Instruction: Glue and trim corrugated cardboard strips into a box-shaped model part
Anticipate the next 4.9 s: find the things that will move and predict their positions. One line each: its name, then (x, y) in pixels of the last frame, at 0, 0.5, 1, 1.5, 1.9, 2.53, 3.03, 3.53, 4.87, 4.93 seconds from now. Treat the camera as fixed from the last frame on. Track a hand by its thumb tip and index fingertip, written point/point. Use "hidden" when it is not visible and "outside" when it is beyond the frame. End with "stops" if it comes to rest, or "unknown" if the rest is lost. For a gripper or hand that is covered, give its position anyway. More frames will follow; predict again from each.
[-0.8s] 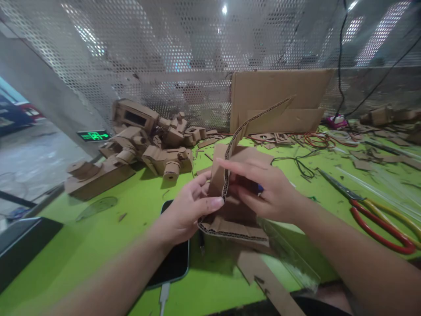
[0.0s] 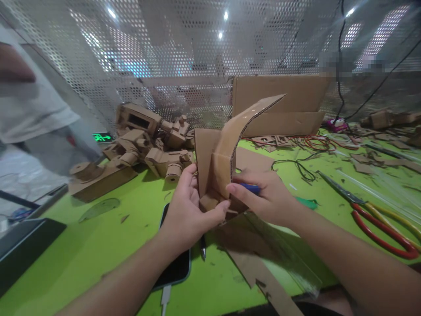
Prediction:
cardboard box part with long curved strip: (220, 174) (219, 174) (224, 180) (225, 179) (231, 186) (241, 189) (231, 194) (231, 194) (212, 181) (212, 180)
left hand: (231, 202)/(207, 164) (239, 210)/(209, 166) (226, 187)/(222, 172) (222, 191)/(218, 167) (227, 202)/(220, 169) (245, 228)/(235, 180) (229, 215)/(225, 171) (231, 218)/(227, 178) (202, 179)/(201, 176) (200, 177)/(201, 175)
right hand: (227, 189)/(235, 197) (227, 187)/(239, 204) (228, 194)/(225, 187) (236, 241)/(220, 179) (246, 165)/(246, 149) (249, 182)/(244, 146) (231, 197)/(221, 171) (234, 192)/(216, 178) (255, 170)/(253, 166) (253, 181)/(251, 173)

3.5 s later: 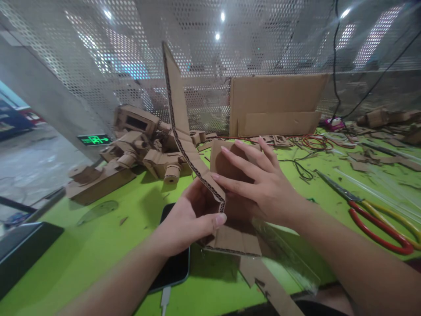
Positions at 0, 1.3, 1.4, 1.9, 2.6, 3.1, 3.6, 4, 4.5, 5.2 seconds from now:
cardboard box part with long curved strip: (229, 195) (210, 182) (211, 181) (209, 180) (197, 172) (194, 171) (196, 172) (199, 175) (206, 176) (201, 176)
blue hot glue gun: (250, 189) (250, 189) (250, 189) (256, 156) hidden hidden (228, 187) hidden hidden (227, 184)
left hand: (229, 219)/(225, 178) (200, 180)/(200, 177) (198, 178)/(200, 176) (201, 180)/(201, 175) (194, 176)/(194, 164) (202, 188)/(193, 165) (202, 189)/(193, 172) (206, 192)/(198, 170) (214, 197)/(206, 171) (208, 190)/(201, 167)
right hand: (233, 193)/(214, 178) (253, 170)/(251, 166) (252, 181)/(249, 173) (257, 165)/(254, 160) (246, 181)/(238, 162) (238, 197)/(238, 181) (242, 190)/(244, 186) (241, 191)/(246, 183) (245, 183)/(253, 180) (242, 188)/(248, 183)

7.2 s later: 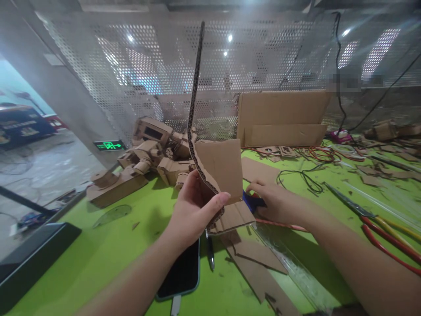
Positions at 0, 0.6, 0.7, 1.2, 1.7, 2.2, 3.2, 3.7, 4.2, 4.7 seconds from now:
cardboard box part with long curved strip: (220, 183) (230, 195) (230, 195) (236, 196) (236, 197) (236, 198) (234, 205) (235, 206) (239, 210) (232, 204)
left hand: (231, 192)/(215, 172) (247, 219)/(234, 189) (246, 218)/(232, 189) (249, 223)/(230, 188) (251, 225)/(235, 195) (251, 225)/(235, 195) (244, 214)/(236, 186) (230, 204)/(232, 183) (243, 216)/(237, 186) (235, 201)/(231, 181)
right hand: (260, 206)/(249, 198) (236, 211)/(232, 169) (238, 208)/(233, 166) (245, 206)/(246, 165) (249, 203)/(247, 163) (249, 204)/(251, 163) (249, 203)/(247, 161) (257, 184)/(249, 175) (252, 194)/(238, 191) (263, 178)/(255, 159)

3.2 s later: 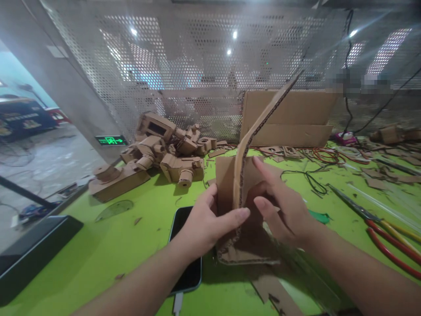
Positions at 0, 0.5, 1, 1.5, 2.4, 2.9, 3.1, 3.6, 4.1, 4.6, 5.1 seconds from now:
cardboard box part with long curved strip: (239, 204) (240, 205) (244, 209) (236, 203) (236, 201) (234, 204) (234, 205) (230, 209) (228, 205) stops
left hand: (249, 213)/(241, 184) (236, 202)/(236, 181) (249, 215)/(241, 185) (240, 199)/(235, 179) (244, 194)/(234, 178) (241, 192)/(228, 175) (236, 185)/(226, 175) (230, 184)/(221, 173) (225, 181)/(217, 170) (223, 183)/(215, 169) (223, 181)/(215, 167)
right hand: (254, 202)/(254, 160) (263, 183)/(255, 174) (257, 193)/(243, 190) (269, 177)/(263, 157) (265, 179)/(253, 171) (265, 182)/(249, 173) (264, 183)/(249, 175) (263, 188)/(245, 180) (251, 188)/(250, 172) (246, 184)/(241, 178) (249, 185)/(239, 177)

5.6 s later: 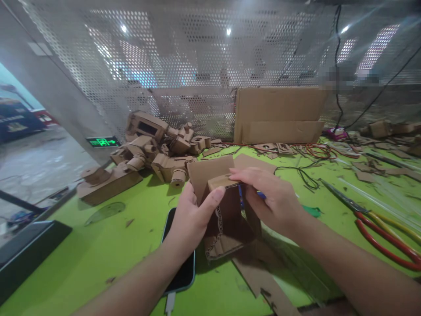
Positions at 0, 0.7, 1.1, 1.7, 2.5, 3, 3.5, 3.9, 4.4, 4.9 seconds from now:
right hand: (249, 187)/(231, 180) (248, 187)/(234, 182) (248, 187)/(235, 183) (249, 186)/(234, 183) (241, 190)/(234, 179) stops

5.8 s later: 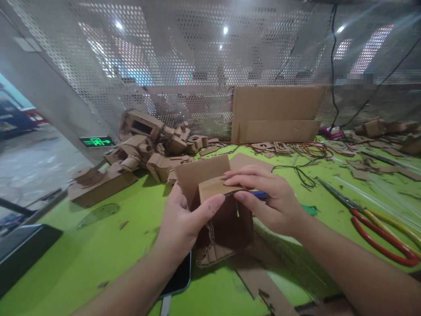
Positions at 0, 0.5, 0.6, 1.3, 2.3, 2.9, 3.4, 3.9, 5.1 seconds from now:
cardboard box part with long curved strip: (219, 212) (219, 211) (218, 211) (223, 213) (224, 215) (238, 205) (236, 212) (239, 218) (236, 210)
left hand: (225, 191)/(205, 164) (223, 191)/(203, 163) (222, 191)/(203, 164) (222, 194)/(207, 167) (225, 200)/(207, 172) (241, 209)/(218, 147) (242, 229)/(242, 177) (240, 239)/(251, 187) (235, 216)/(235, 170)
right hand: (236, 196)/(225, 186) (237, 203)/(232, 178) (237, 203)/(233, 178) (240, 194)/(230, 184) (239, 196)/(238, 180) (248, 195)/(258, 171) (244, 233)/(255, 183) (243, 247)/(253, 183) (238, 208)/(235, 182)

